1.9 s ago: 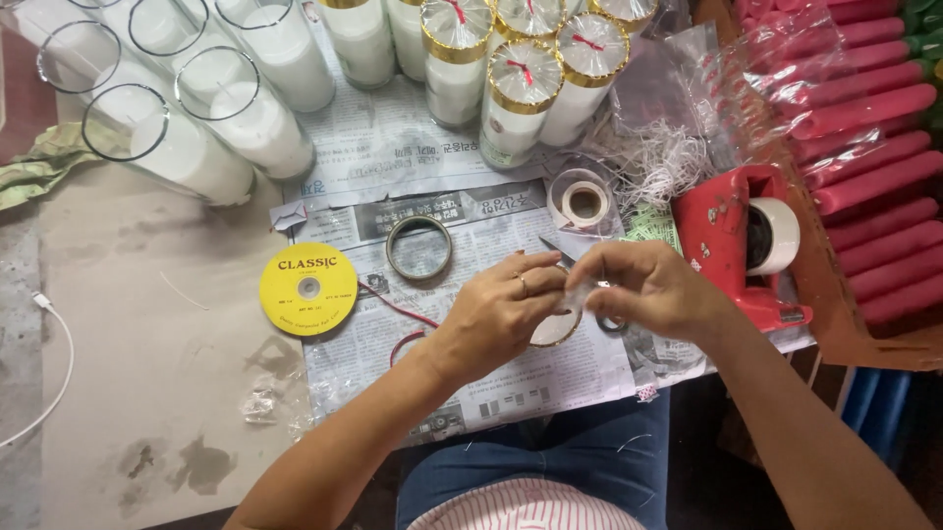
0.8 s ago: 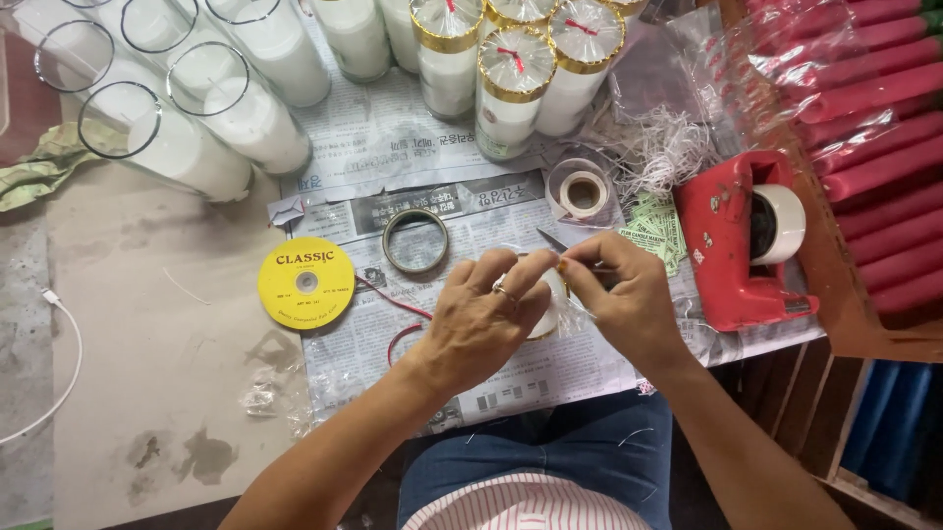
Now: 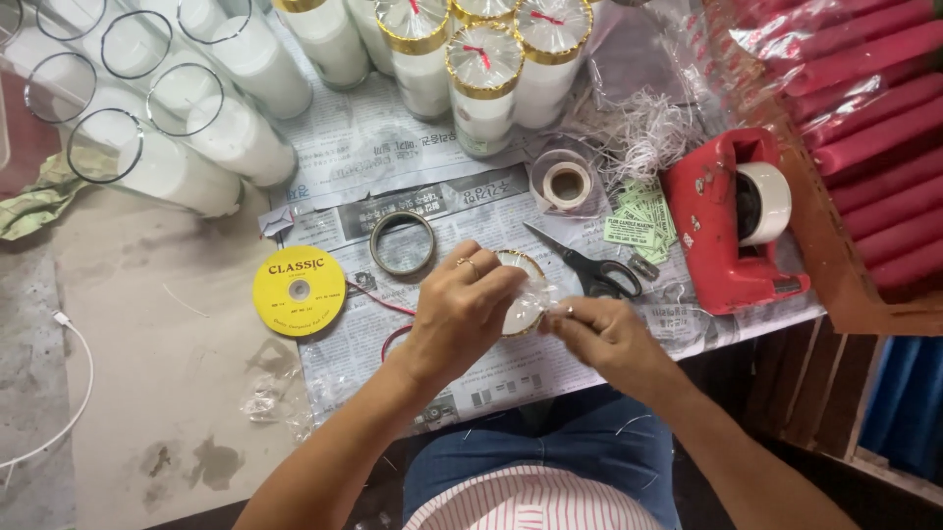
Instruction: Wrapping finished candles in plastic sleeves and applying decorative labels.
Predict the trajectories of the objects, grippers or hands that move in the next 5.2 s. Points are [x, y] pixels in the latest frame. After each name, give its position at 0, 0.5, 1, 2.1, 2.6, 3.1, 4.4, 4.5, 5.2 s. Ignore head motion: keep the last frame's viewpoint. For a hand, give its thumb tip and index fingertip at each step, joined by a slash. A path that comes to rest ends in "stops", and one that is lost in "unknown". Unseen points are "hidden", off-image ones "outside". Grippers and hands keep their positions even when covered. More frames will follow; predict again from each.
plastic-wrapped glass candle with gold rim: [511, 296] [777, 477] [518, 400] [515, 320] [617, 347] outside [519, 319] [519, 322] [533, 328]
left hand: [520, 276]/[521, 289] outside [535, 410]/[532, 412] [507, 313]/[534, 320] [654, 385]/[654, 379] [725, 407]/[698, 427] [507, 305]/[530, 309] [496, 302]/[532, 306] [554, 292]/[526, 301]
right hand: [552, 324]/[551, 349] [556, 385]/[563, 391] [519, 337]/[507, 323] [589, 298]/[583, 324] [586, 420]/[583, 420] [731, 357]/[716, 378] [562, 375]/[549, 388] [563, 379]/[551, 391] [506, 424]/[511, 436]

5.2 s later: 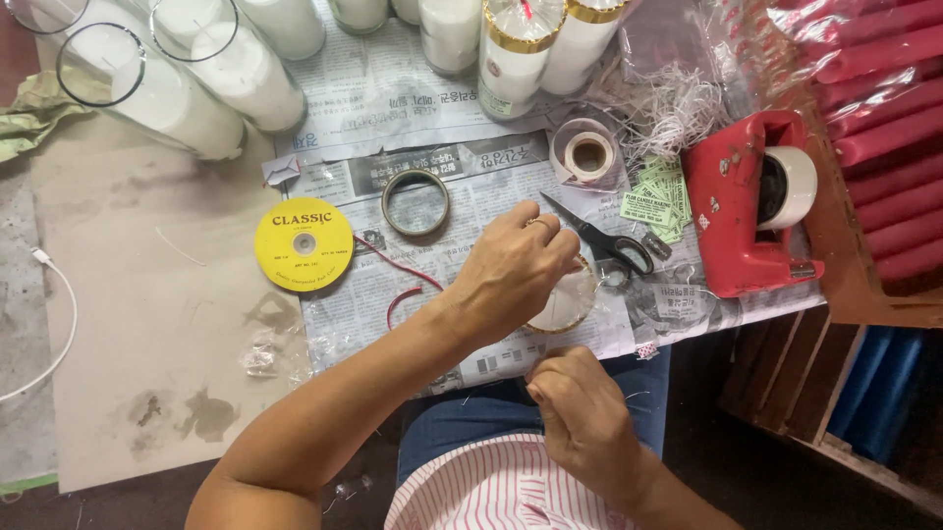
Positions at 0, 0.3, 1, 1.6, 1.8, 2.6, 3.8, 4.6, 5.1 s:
plastic-wrapped glass candle with gold rim: [557, 293] [544, 286] [541, 290] [548, 285] [542, 281] [539, 280] [545, 283] [561, 302] [561, 302]
black-handled scissors: [600, 241] [600, 241] [600, 241] [600, 241] [600, 241] [600, 241] hidden [643, 322] [602, 391]
left hand: [581, 258]/[553, 265] [540, 275]/[509, 282] [520, 281]/[529, 285] [517, 272]/[524, 278] [515, 273]/[525, 278] [512, 312]/[507, 330] [565, 332]/[566, 331] [534, 284]/[529, 287] [536, 313]/[529, 317]
right hand: [534, 382]/[537, 395] [503, 364]/[517, 385] [515, 236]/[532, 242] [509, 236]/[513, 230] [530, 223]/[534, 222] [561, 211]/[567, 220] [547, 194]/[545, 210] [648, 338]/[644, 285] [640, 441]/[574, 399]

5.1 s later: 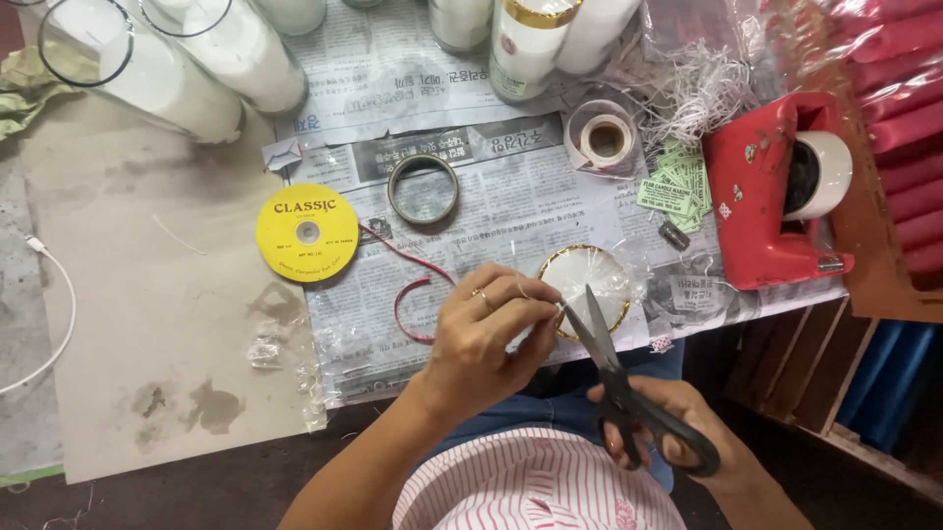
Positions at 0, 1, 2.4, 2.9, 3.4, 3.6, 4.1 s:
black-handled scissors: [626, 390] [587, 230] [589, 218] stops
yellow ribbon spool: [306, 233] [306, 233] [322, 243] [327, 239] [354, 250] stops
thin red ribbon: [435, 269] [429, 275] [513, 278] [487, 258] [445, 212] [434, 217] [513, 244]
left hand: [560, 310]/[552, 316] [400, 295]/[393, 292] [571, 298]/[572, 279] [584, 295]/[590, 306] [578, 217]/[583, 211] [576, 227]/[568, 227] [573, 274]/[568, 265]
right hand: [667, 444]/[592, 396] [615, 278]/[615, 241] [633, 316]/[635, 318] [590, 255]/[585, 254] [583, 279]/[573, 282] [582, 269]/[577, 278] [595, 280]/[582, 273]

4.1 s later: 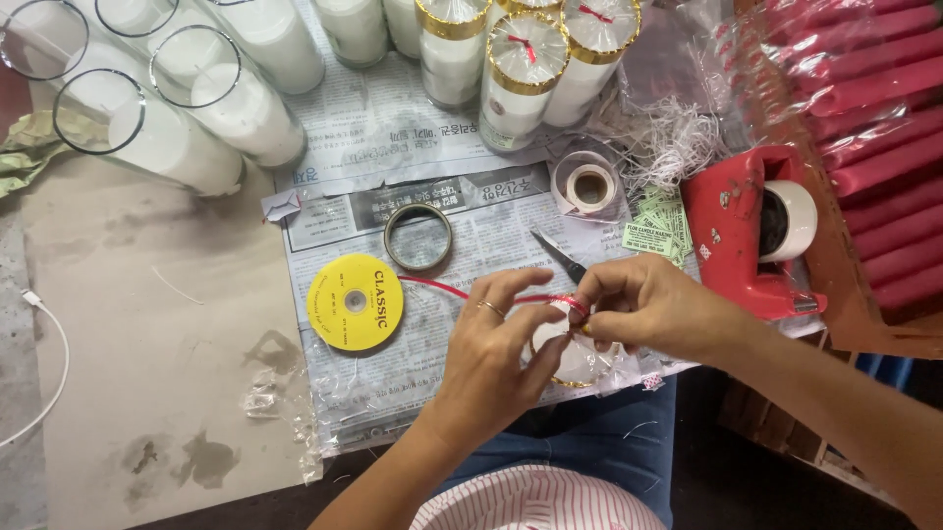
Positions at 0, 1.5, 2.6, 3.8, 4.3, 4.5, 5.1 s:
black-handled scissors: [575, 269] [575, 269] [694, 387] [711, 417] [632, 347] [625, 343] [650, 327]
thin red ribbon: [508, 300] [486, 285] [424, 305] [420, 292] stops
left hand: [566, 327]/[561, 319] [568, 341]/[566, 347] [540, 316]/[540, 290] [549, 314]/[566, 263] [574, 294]/[567, 294] [573, 290]/[562, 300] [606, 327]/[587, 325]
right hand: [586, 328]/[574, 322] [566, 264]/[564, 259] [687, 444]/[645, 365] [694, 440]/[680, 349] [663, 391]/[623, 314] [658, 381]/[618, 311] [667, 353]/[637, 291]

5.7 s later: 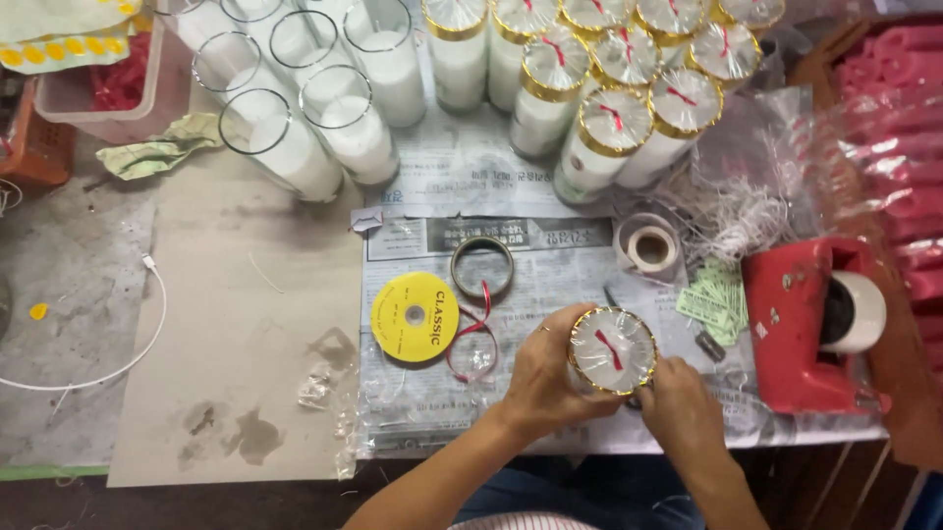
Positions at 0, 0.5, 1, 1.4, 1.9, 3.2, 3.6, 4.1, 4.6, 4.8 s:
plastic-wrapped glass candle with gold rim: [604, 356] [483, 112] stops
black-handled scissors: [626, 339] [632, 332] [613, 326] [624, 325] [680, 362] [687, 413] stops
white candle in clear glass: [351, 128] [351, 128] [351, 128] [360, 126] [358, 137] [622, 334] [600, 360] [597, 375] stops
small razor blade: [710, 346] [710, 346] [710, 346] [710, 346] [710, 346] [724, 364] [718, 354] [629, 322] [625, 313] [617, 325]
left hand: [623, 389]/[583, 302] [522, 120]/[452, 65] [480, 135]/[429, 100] [401, 156]/[329, 150] [409, 163]/[337, 140] [583, 377]/[616, 300] [595, 324]/[614, 314] [589, 325]/[608, 335] stops
right hand: [643, 389]/[651, 367] [636, 396]/[652, 354] [640, 398]/[655, 355] [642, 391]/[653, 350] [650, 389]/[653, 354] [730, 373]/[733, 359] [716, 361]/[721, 347] [631, 333]/[629, 329] [637, 320]/[633, 315] [627, 329]/[624, 324]

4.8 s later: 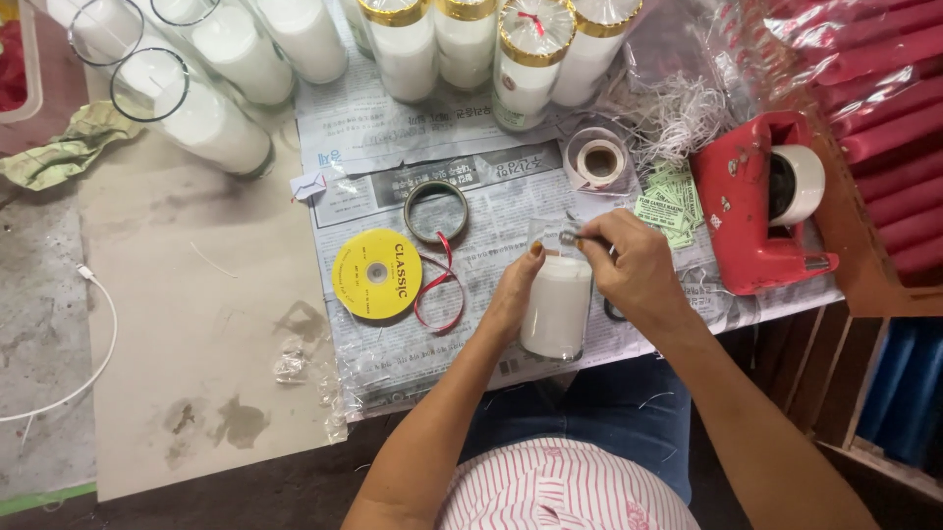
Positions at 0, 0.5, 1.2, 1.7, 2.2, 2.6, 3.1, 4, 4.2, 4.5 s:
white candle in clear glass: [557, 291] [557, 292] [557, 291] [557, 291] [555, 292] [550, 286] [552, 251] [556, 245] [564, 238] [564, 238]
small razor blade: [570, 238] [581, 257] [578, 297] [596, 345] [584, 329] [572, 336] [623, 350] [676, 282] [669, 278] [673, 274]
left hand: [544, 248]/[570, 262] [541, 248]/[568, 264] [542, 246]/[567, 258] [536, 246]/[566, 257] [532, 244]/[560, 256] [525, 241]/[557, 253] [577, 294]/[515, 223] [579, 290]/[508, 214] [559, 292]/[505, 199] [556, 304]/[506, 222]
right hand: [582, 243]/[579, 239] [586, 261]/[586, 255] [583, 303]/[580, 298] [594, 348]/[593, 344] [585, 336]/[584, 333] [578, 338]/[577, 339] [626, 352]/[626, 350] [679, 291]/[685, 284] [672, 283]/[681, 268] [669, 223]/[668, 210]

